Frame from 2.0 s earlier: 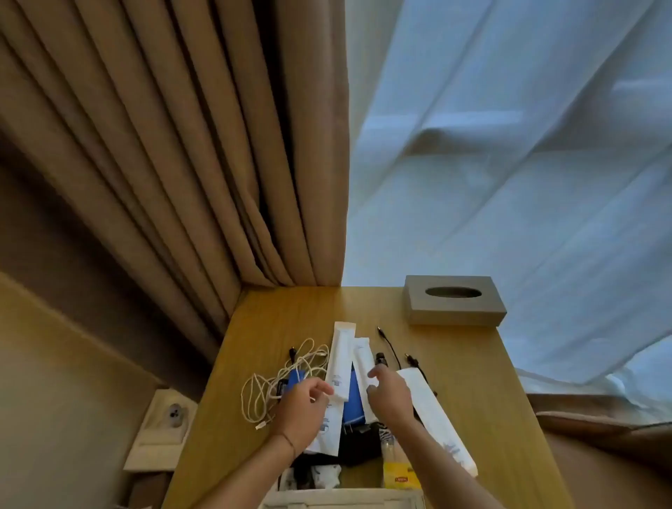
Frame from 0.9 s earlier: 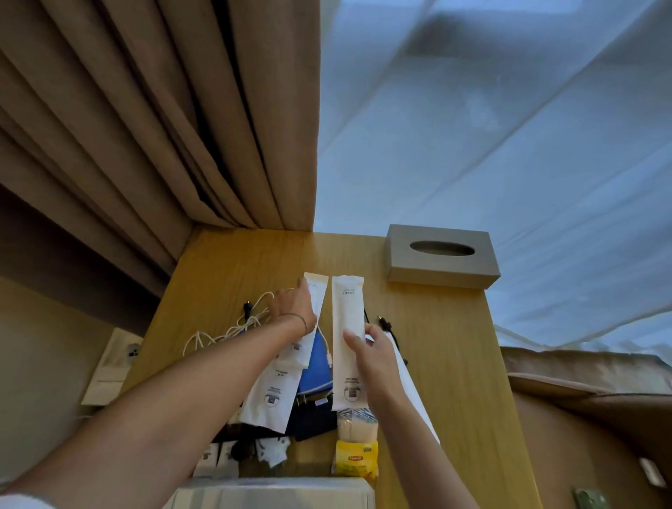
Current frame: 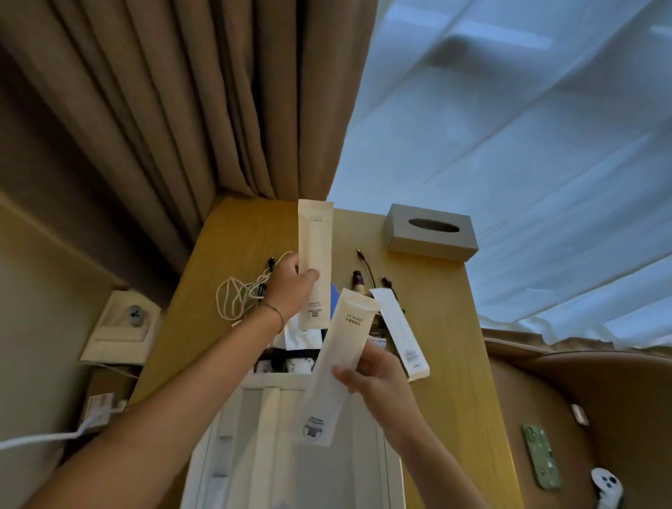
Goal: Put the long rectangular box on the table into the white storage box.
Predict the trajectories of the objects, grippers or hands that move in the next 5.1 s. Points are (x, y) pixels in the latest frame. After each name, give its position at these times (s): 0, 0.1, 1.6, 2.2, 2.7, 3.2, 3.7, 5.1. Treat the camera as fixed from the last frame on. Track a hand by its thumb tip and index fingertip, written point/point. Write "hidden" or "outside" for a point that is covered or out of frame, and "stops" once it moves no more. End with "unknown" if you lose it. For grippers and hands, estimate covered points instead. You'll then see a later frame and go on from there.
long white sachet: (337, 367) (326, 388) (291, 482) stops
long white sachet: (315, 263) (296, 280) (307, 473) (328, 467) (315, 478) stops
wide long white sachet: (400, 333) (400, 333) (400, 333) (400, 333) (399, 333) (398, 323) (361, 426) (336, 457)
small white sachet: (301, 336) (301, 336) (301, 336) (301, 336) (301, 336) (301, 336) (307, 328) (279, 379)
left hand: (315, 271)/(316, 263) (298, 281)/(301, 270) (309, 459)/(311, 448) (323, 453)/(305, 459) (310, 430)/(305, 449) (315, 335)/(320, 339) (318, 327)/(316, 299) (270, 368)/(272, 353)
right hand: (335, 371)/(333, 351) (324, 397)/(322, 377) (368, 381)/(363, 391) (412, 337)/(407, 337) (393, 335)/(410, 316) (398, 311)/(391, 316) (361, 403)/(360, 401) (330, 450)/(328, 459)

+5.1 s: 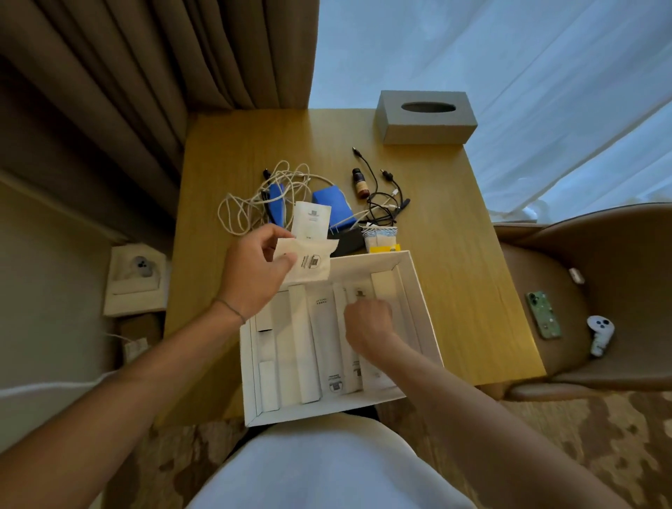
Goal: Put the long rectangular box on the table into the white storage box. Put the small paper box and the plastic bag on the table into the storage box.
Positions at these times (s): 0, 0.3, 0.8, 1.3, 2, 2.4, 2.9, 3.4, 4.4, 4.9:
wide long white sachet: (368, 331) (368, 336) (379, 315) stops
small white sachet: (304, 260) (323, 320) (334, 366) stops
small white sachet: (311, 220) (311, 220) (311, 220) (311, 220) (307, 233) (327, 206) (397, 190) (431, 210) (367, 355) (368, 363)
yellow tea bag packet: (384, 249) (384, 249) (384, 249) (384, 249) (384, 249) (384, 249) (384, 249) (400, 250) (313, 260) (327, 291)
left hand: (293, 254)/(293, 239) (319, 300)/(324, 287) (343, 345)/(350, 329) (347, 342)/(350, 320) (306, 263)/(312, 260) (294, 237)/(302, 238) (360, 229)/(365, 224) (392, 247)/(389, 246) (308, 247)/(310, 241) (324, 293)/(326, 290)
right hand: (361, 325)/(361, 331) (367, 323)/(368, 330) (375, 275)/(381, 293) (354, 227)/(353, 241) (308, 236)/(306, 197) (329, 199)/(333, 194) (399, 202)/(405, 184) (438, 214)/(444, 200) (364, 341)/(361, 330) (370, 331)/(368, 322)

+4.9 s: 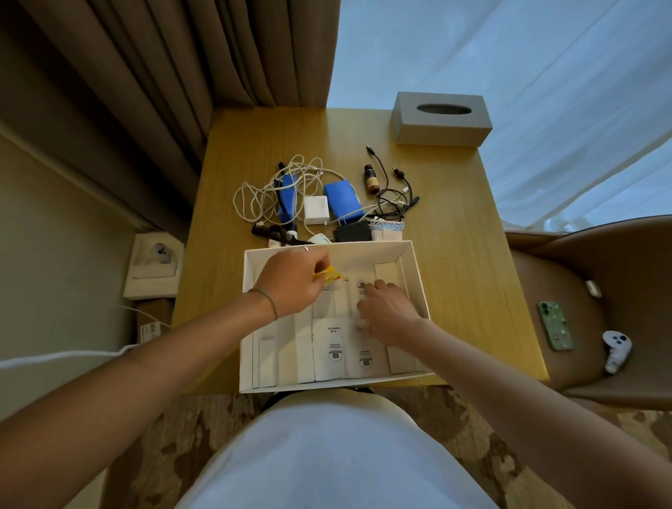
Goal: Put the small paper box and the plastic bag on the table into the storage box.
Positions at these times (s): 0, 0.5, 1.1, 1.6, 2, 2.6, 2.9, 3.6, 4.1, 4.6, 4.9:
yellow tea bag packet: (328, 274) (344, 294) (334, 293) (326, 293) stops
clear plastic bag with striped top: (386, 230) (386, 230) (386, 233) (388, 229) (407, 209) (378, 230) (367, 265) (355, 291) stops
large white charger: (316, 209) (316, 209) (316, 209) (316, 209) (316, 209) (325, 209) (329, 209) (310, 238) (290, 341) (287, 367) (286, 363)
left hand: (325, 274)/(327, 272) (327, 303)/(337, 290) (331, 297)/(337, 292) (321, 233)/(331, 233) (323, 202)/(332, 203) (319, 218)/(330, 193) (329, 211)/(326, 194) (317, 254)/(320, 225) (285, 353)/(300, 322) (271, 359)/(301, 332) (280, 348)/(294, 343)
right hand: (369, 319)/(368, 310) (381, 273)/(379, 282) (392, 233)/(401, 218) (380, 230)/(400, 194) (402, 189)/(419, 175) (382, 217)/(375, 196) (368, 253)/(364, 240) (361, 283)/(356, 270) (352, 300)/(347, 272) (350, 299)/(341, 273) (348, 278)/(337, 261)

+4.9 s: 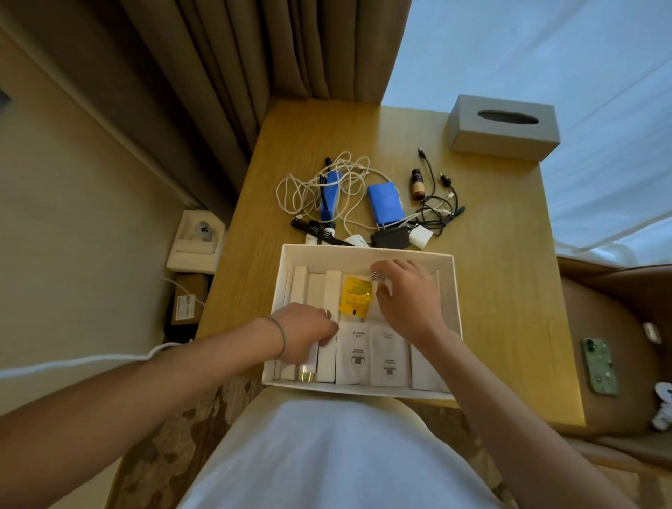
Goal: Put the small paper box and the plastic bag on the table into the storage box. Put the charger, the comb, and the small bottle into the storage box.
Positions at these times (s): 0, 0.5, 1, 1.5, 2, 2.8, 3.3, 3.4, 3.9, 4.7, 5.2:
small white cube charger: (420, 237) (420, 237) (418, 233) (435, 228) (437, 205) (319, 294) (310, 324) stops
white plug adapter: (357, 241) (357, 241) (357, 241) (364, 246) (369, 242) (309, 227) (276, 263) (277, 269) (307, 284) (315, 290) (313, 289)
left hand: (305, 343)/(320, 341) (367, 244)/(368, 244) (355, 225)/(359, 228) (366, 236)/(360, 226) (375, 253)/(364, 235) (314, 211)/(316, 215) (280, 244)/(281, 242) (279, 248)/(279, 246) (306, 261)/(302, 256) (270, 261)/(275, 249) (293, 217)/(291, 206)
right hand: (382, 285)/(372, 266) (431, 216)/(422, 218) (415, 241)/(419, 223) (427, 222)/(426, 215) (443, 200)/(430, 198) (305, 308)/(315, 292) (305, 318)/(321, 315) (304, 320)/(314, 313) (305, 289)/(307, 277) (310, 284)/(323, 274) (345, 210)/(338, 213)

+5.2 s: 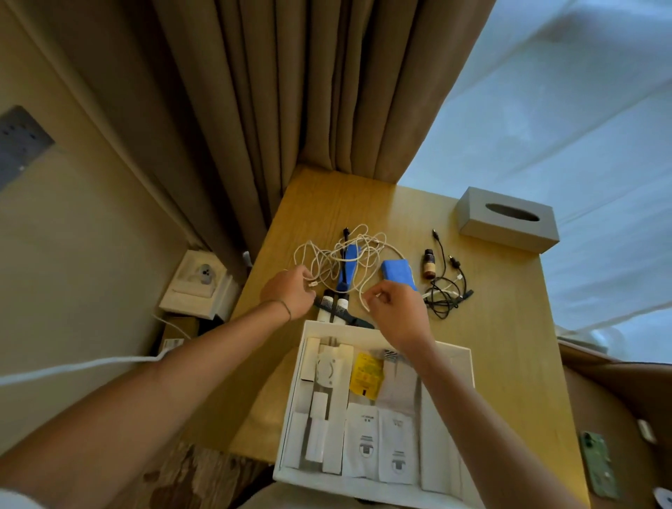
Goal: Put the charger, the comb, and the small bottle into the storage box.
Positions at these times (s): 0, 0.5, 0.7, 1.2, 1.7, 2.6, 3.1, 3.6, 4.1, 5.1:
black comb: (341, 313) (347, 311) (328, 297) (274, 278) (330, 330) (365, 421) (353, 418) (364, 414) (371, 423) (369, 429)
small brown bottle: hidden (353, 324) (353, 324) (357, 326) (373, 310) (414, 408) (378, 376) hidden hidden (357, 379)
left hand: (314, 289)/(312, 277) (324, 301)/(322, 301) (304, 282)/(307, 284) (255, 256)/(259, 258) (322, 297)/(322, 274) (373, 386)/(371, 372) (355, 370)/(351, 365) (365, 391)/(365, 363) (380, 375)/(388, 359) (302, 300)/(306, 300)
right hand: (370, 294)/(364, 296) (375, 293)/(368, 297) (370, 294)/(369, 301) (347, 327)/(354, 325) (376, 295)/(376, 302) (405, 401)/(413, 376) (374, 369)/(381, 367) (388, 362)/(384, 365) (409, 349)/(405, 346) (332, 306)/(341, 306)

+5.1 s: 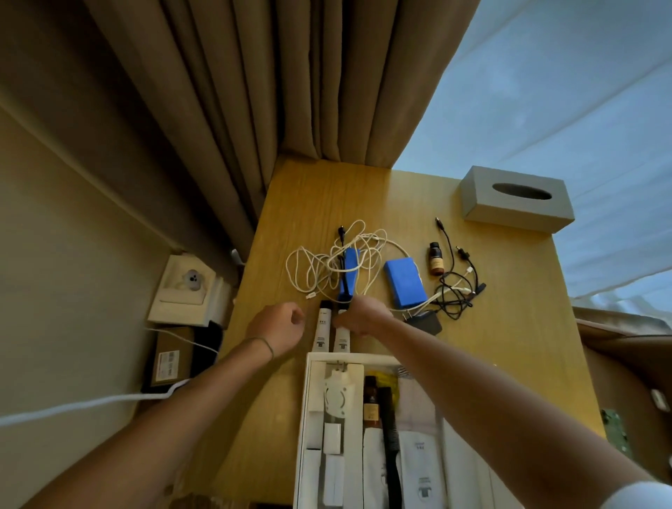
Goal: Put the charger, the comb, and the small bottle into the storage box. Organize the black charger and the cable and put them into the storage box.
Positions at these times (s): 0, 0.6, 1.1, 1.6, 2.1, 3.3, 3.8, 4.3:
white tube with black cap: (342, 331) (389, 317) (407, 373) (405, 404) (397, 414) stops
white tube with black cap: (322, 326) (322, 326) (300, 314) (299, 338) (382, 435) (364, 454) stops
black charger: (424, 323) (424, 323) (424, 323) (424, 323) (424, 323) (424, 323) (433, 330) (451, 318)
left hand: (301, 319)/(306, 317) (334, 324)/(316, 321) (312, 310)/(303, 310) (320, 327)/(305, 313) (403, 424)/(397, 397) (442, 333)/(442, 325) (450, 342)/(438, 309) (484, 308)/(481, 296)
right hand: (334, 320)/(345, 318) (375, 302)/(387, 313) (397, 363)/(399, 362) (393, 398)/(404, 401) (405, 391)/(415, 410) (491, 318)/(488, 330) (496, 322)/(491, 330) (527, 302)/(527, 289)

